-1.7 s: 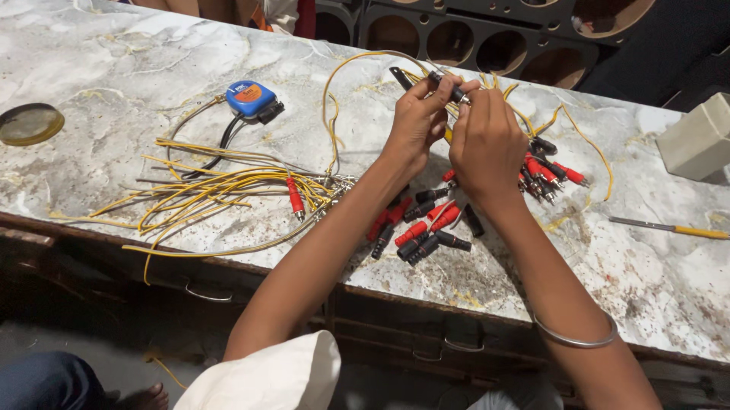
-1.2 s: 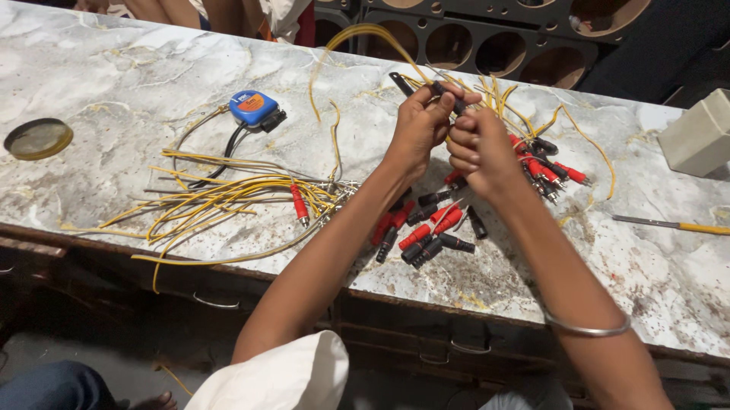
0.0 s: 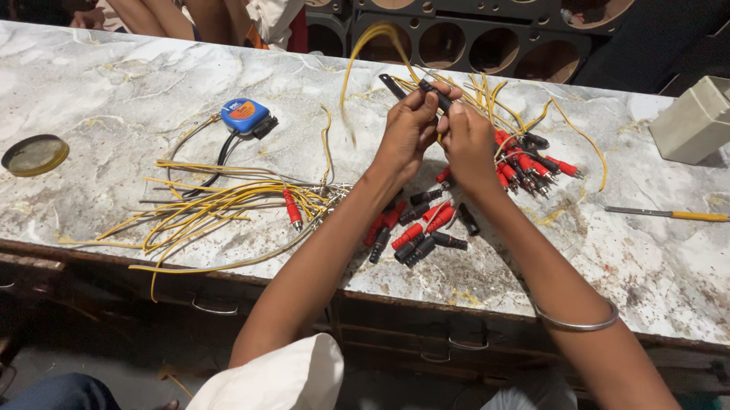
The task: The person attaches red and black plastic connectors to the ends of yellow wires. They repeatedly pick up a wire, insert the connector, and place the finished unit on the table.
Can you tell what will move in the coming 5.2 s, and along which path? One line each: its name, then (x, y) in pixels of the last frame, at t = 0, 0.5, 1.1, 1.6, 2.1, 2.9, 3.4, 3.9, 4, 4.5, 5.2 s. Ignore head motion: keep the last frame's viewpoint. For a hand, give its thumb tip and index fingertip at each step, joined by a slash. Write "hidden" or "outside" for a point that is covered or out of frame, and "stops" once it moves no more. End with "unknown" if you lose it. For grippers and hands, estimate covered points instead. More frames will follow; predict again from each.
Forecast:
black plastic connector: (436, 96) (470, 103) (469, 128) (517, 92) (535, 87) (507, 109) (447, 106) (444, 104) (447, 103) (438, 106) (422, 118)
yellow wire with metal plug: (371, 31) (397, 109) (386, 108) (444, 86) (463, 75) (479, 92) (363, 80) (340, 73) (359, 99) (354, 111) (390, 57)
left hand: (435, 90)/(449, 90) (473, 95)/(486, 95) (463, 124)/(474, 124) (510, 86)/(521, 86) (530, 81)/(540, 81) (502, 104)/(512, 104) (443, 102)/(457, 101) (438, 100)/(454, 99) (438, 99)/(453, 98) (432, 102)/(447, 102) (420, 109)/(432, 108)
right hand: (464, 102)/(452, 123) (492, 111)/(494, 119) (486, 138)/(493, 141) (529, 108)/(544, 100) (550, 106)/(566, 96) (525, 124)/(523, 132) (469, 127)/(472, 128) (454, 123)/(473, 124) (456, 123)/(476, 124) (456, 128)/(462, 131) (442, 131)/(440, 139)

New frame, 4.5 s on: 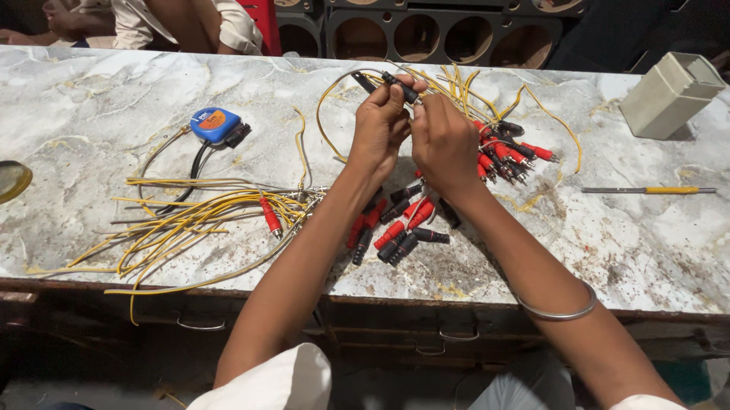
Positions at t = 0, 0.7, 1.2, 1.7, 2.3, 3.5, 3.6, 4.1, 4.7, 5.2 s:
black plastic connector: (401, 88) (386, 102) (387, 102) (383, 109) (374, 110) (354, 131) (351, 138) (451, 169) (461, 174) (473, 183)
yellow wire with metal plug: (323, 97) (352, 46) (321, 105) (297, 124) (347, 38) (297, 112) (289, 125) (428, 155) (467, 138) (487, 139)
gray wire with connector: (416, 208) (416, 208) (416, 208) (416, 208) (416, 208) (416, 208) (416, 208) (416, 208) (416, 208) (438, 166)
left hand: (396, 84)/(410, 84) (385, 92)/(397, 91) (386, 94)/(399, 95) (379, 101)/(392, 102) (376, 107)/(389, 104) (364, 126)/(376, 125) (360, 129)/(372, 127) (334, 133)/(342, 126) (369, 143)/(376, 142) (377, 141)/(385, 139)
right hand: (419, 107)/(424, 110) (406, 111)/(405, 119) (409, 113)/(398, 118) (401, 121)/(405, 127) (395, 127)/(397, 123) (374, 141)/(372, 153) (372, 142)/(366, 143) (455, 152)/(461, 142) (454, 159)/(456, 148) (477, 165)/(488, 167)

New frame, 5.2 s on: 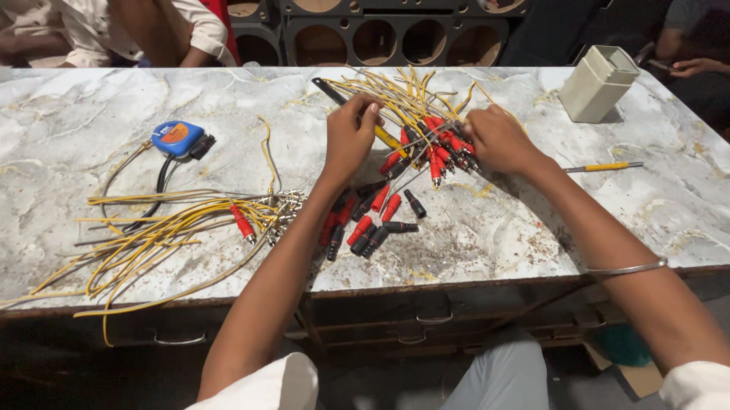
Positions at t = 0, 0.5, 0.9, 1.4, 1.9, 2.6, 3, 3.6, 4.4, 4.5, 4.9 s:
yellow wire with metal plug: (471, 91) (469, 108) hidden hidden hidden hidden hidden hidden hidden hidden hidden
red plastic connector: (390, 162) (390, 162) (390, 162) (401, 165) (364, 139) (339, 116) (325, 103) (360, 109) stops
yellow wire with metal plug: (267, 155) (267, 155) (267, 155) (267, 155) (267, 155) (208, 126) (327, 126) (391, 117) (385, 127) stops
gray wire with connector: (420, 150) (428, 125) (435, 105) hidden hidden hidden hidden hidden hidden hidden hidden
left hand: (376, 105)/(383, 103) (371, 113)/(375, 107) (384, 146)/(378, 144) (404, 178)/(396, 160) (370, 147)/(362, 130) (363, 150)/(362, 124) (332, 111)/(324, 96) (349, 97)/(361, 91) (357, 105)/(368, 111) stops
right hand: (463, 121)/(473, 122) (474, 9)/(484, 7) (430, 108)/(450, 99) (443, 129)/(457, 123) (378, 144)/(374, 130) (247, 141)/(248, 135) (388, 101)/(376, 96) (401, 130)/(401, 98) (403, 134)/(399, 132) (400, 131)/(398, 129) (401, 128)/(399, 130)

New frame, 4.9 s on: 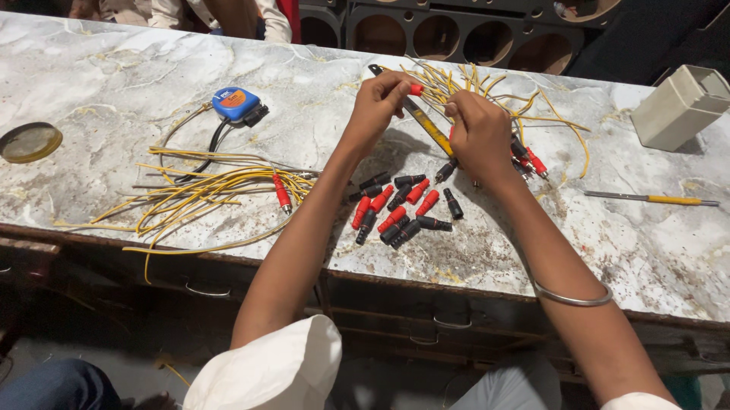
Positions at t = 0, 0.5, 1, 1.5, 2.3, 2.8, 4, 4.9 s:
red plastic connector: (414, 89) (432, 99) (421, 82) (393, 77) (407, 92) (428, 84) (414, 86) (403, 88)
yellow wire with metal plug: (436, 100) (460, 102) (454, 89) (448, 90) (448, 94) (443, 98) (435, 92) (428, 92)
left hand: (410, 82)/(419, 86) (433, 101)/(432, 93) (421, 90)/(422, 77) (384, 65)/(392, 82) (401, 76)/(401, 97) (413, 74)/(426, 90) (399, 76)/(415, 85) (391, 78)/(405, 82)
right hand: (454, 106)/(452, 108) (458, 97)/(464, 94) (467, 91)/(470, 88) (454, 91)/(454, 89) (453, 94)/(457, 95) (440, 100)/(444, 99) (432, 95)/(429, 77) (429, 105)/(435, 80)

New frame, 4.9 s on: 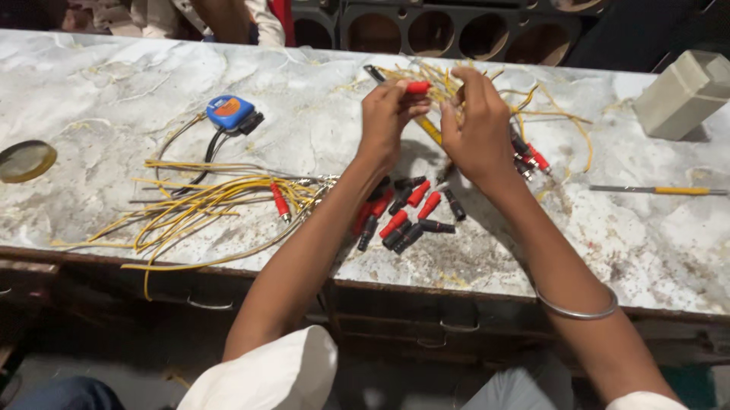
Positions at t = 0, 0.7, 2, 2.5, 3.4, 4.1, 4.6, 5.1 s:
red plastic connector: (416, 88) (404, 79) (430, 82) (412, 88) (424, 86) (415, 79) (422, 79) (424, 79)
yellow wire with metal plug: (440, 91) (367, 79) (396, 71) (362, 84) (393, 93) (350, 89) (354, 77) (359, 67)
left hand: (403, 78)/(418, 81) (398, 74)/(412, 77) (420, 73)/(426, 64) (403, 79)/(414, 76) (407, 76)/(418, 76) (398, 63)/(416, 79) (410, 64)/(427, 77) (407, 61)/(425, 81)
right hand: (449, 105)/(455, 79) (457, 94)/(466, 81) (458, 98)/(465, 96) (426, 114)/(446, 87) (446, 93)/(450, 89) (442, 94)/(445, 87) stops

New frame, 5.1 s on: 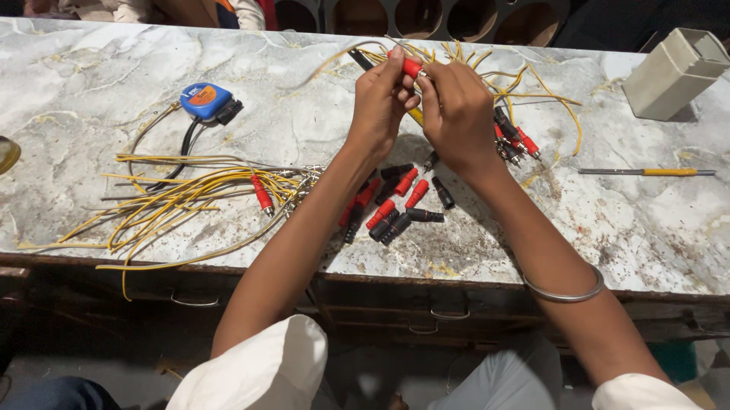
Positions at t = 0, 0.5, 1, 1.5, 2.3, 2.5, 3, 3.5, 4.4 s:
yellow wire with metal plug: (340, 55) (362, 64) (343, 55) (354, 69) (364, 46) (373, 7) (343, 71) (337, 73) (342, 53)
left hand: (391, 47)/(412, 68) (396, 52)/(414, 71) (401, 55)/(417, 67) (407, 56)/(423, 73) (406, 60)/(424, 69) stops
right hand: (425, 81)/(428, 71) (428, 85)/(432, 69) (430, 84)/(434, 80) (432, 85)/(440, 82) (432, 75)/(441, 82) (437, 76)/(442, 85) (433, 77)/(436, 83) (430, 83)/(432, 86) (430, 88)/(428, 108)

